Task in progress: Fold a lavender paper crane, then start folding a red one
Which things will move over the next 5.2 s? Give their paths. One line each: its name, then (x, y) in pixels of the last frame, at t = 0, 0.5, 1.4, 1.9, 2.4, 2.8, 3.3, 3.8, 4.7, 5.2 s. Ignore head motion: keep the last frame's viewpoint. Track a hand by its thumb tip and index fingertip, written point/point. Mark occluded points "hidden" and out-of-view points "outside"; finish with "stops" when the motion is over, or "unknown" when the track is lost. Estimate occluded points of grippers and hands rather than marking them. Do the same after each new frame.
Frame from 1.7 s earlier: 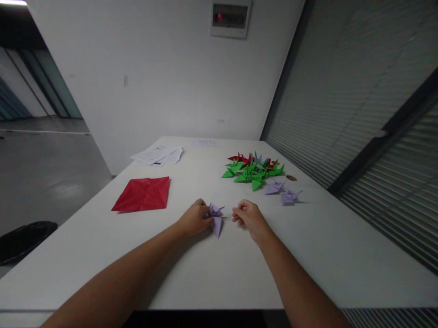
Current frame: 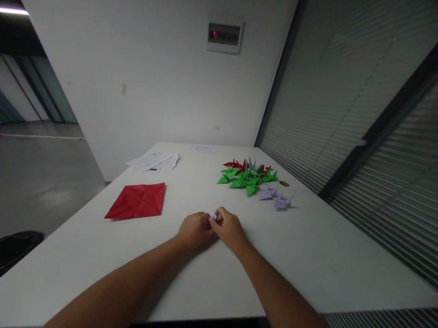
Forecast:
lavender paper crane: (214, 220) (215, 221) (307, 215) (302, 211) stops
left hand: (214, 228)/(209, 228) (206, 218)/(206, 222) (204, 216)/(204, 221) (203, 217)/(204, 222) (203, 218)/(203, 223) (203, 219)/(203, 223) (202, 220)/(203, 223) (200, 217)/(200, 222) (201, 220)/(203, 224) (189, 210)/(191, 211)
right hand: (212, 220)/(214, 219) (221, 219)/(220, 215) (313, 211)/(315, 214) (306, 208)/(308, 210) (302, 210)/(307, 208) (307, 211)/(317, 207) (248, 200)/(248, 203) (212, 211)/(213, 213) (209, 221)/(209, 220) (208, 223)/(207, 220)

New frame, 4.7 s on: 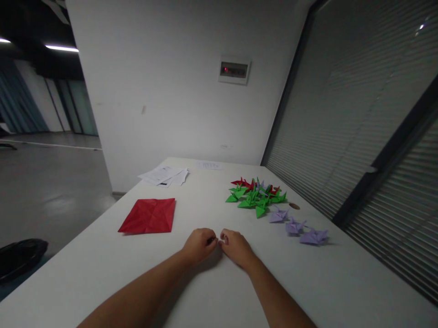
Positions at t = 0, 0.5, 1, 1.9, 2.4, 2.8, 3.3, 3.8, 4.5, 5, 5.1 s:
red origami paper: (151, 215) (151, 215) (163, 220) (187, 230) (207, 243) (201, 238) (200, 236) (204, 228) (205, 225) stops
left hand: (215, 240)/(216, 244) (203, 229)/(203, 230) unknown
right hand: (221, 242)/(221, 241) (221, 243)/(219, 241) (222, 246)/(220, 242) (222, 246)/(220, 243) (228, 235)/(225, 235) (223, 231)/(225, 233) (220, 235)/(224, 234) (225, 226)/(227, 225) (225, 226)/(229, 229) stops

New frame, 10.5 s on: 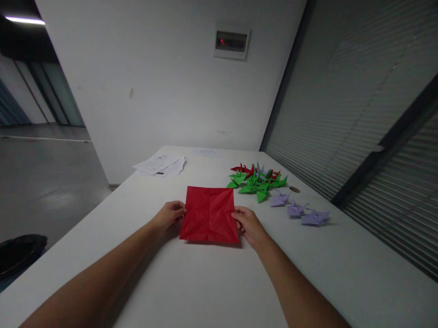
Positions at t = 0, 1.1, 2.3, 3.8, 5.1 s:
red origami paper: (209, 214) (205, 211) (209, 209) (208, 216) (206, 245)
left hand: (189, 211)/(186, 211) (184, 204)/(180, 199) (186, 206)/(184, 202) (182, 201)/(179, 202) (192, 200)/(191, 197)
right hand: (231, 214)/(230, 211) (225, 218)/(228, 211) (238, 207)/(238, 202) (238, 207)/(239, 208) (207, 226)/(209, 219)

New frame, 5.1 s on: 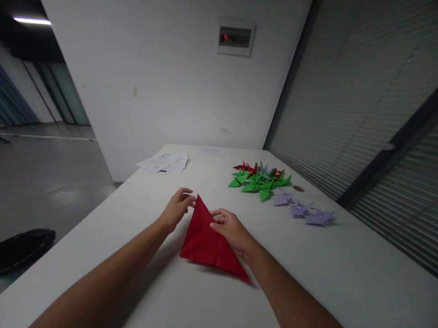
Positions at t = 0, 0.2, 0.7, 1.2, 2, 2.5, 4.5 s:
red origami paper: (208, 243) (215, 232) (217, 235) (217, 236) (215, 234) (214, 232) (213, 215)
left hand: (195, 198)/(193, 195) (193, 206)/(192, 207) (202, 231)/(209, 222) (200, 231)/(206, 227) (219, 253)/(226, 244) (219, 285)/(234, 261) unknown
right hand: (209, 224)/(211, 217) (218, 219)/(222, 213) (221, 225)/(223, 222) (225, 229)/(217, 218) (223, 224)/(215, 218) (224, 222)/(220, 211) (231, 219)/(227, 211)

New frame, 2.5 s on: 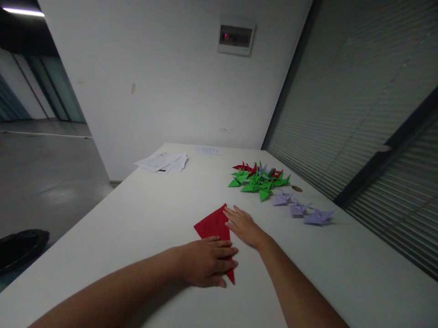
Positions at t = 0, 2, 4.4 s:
red origami paper: (218, 234) (215, 216) (210, 231)
right hand: (227, 223)/(223, 212) (234, 220)/(230, 212) (226, 248)/(219, 244)

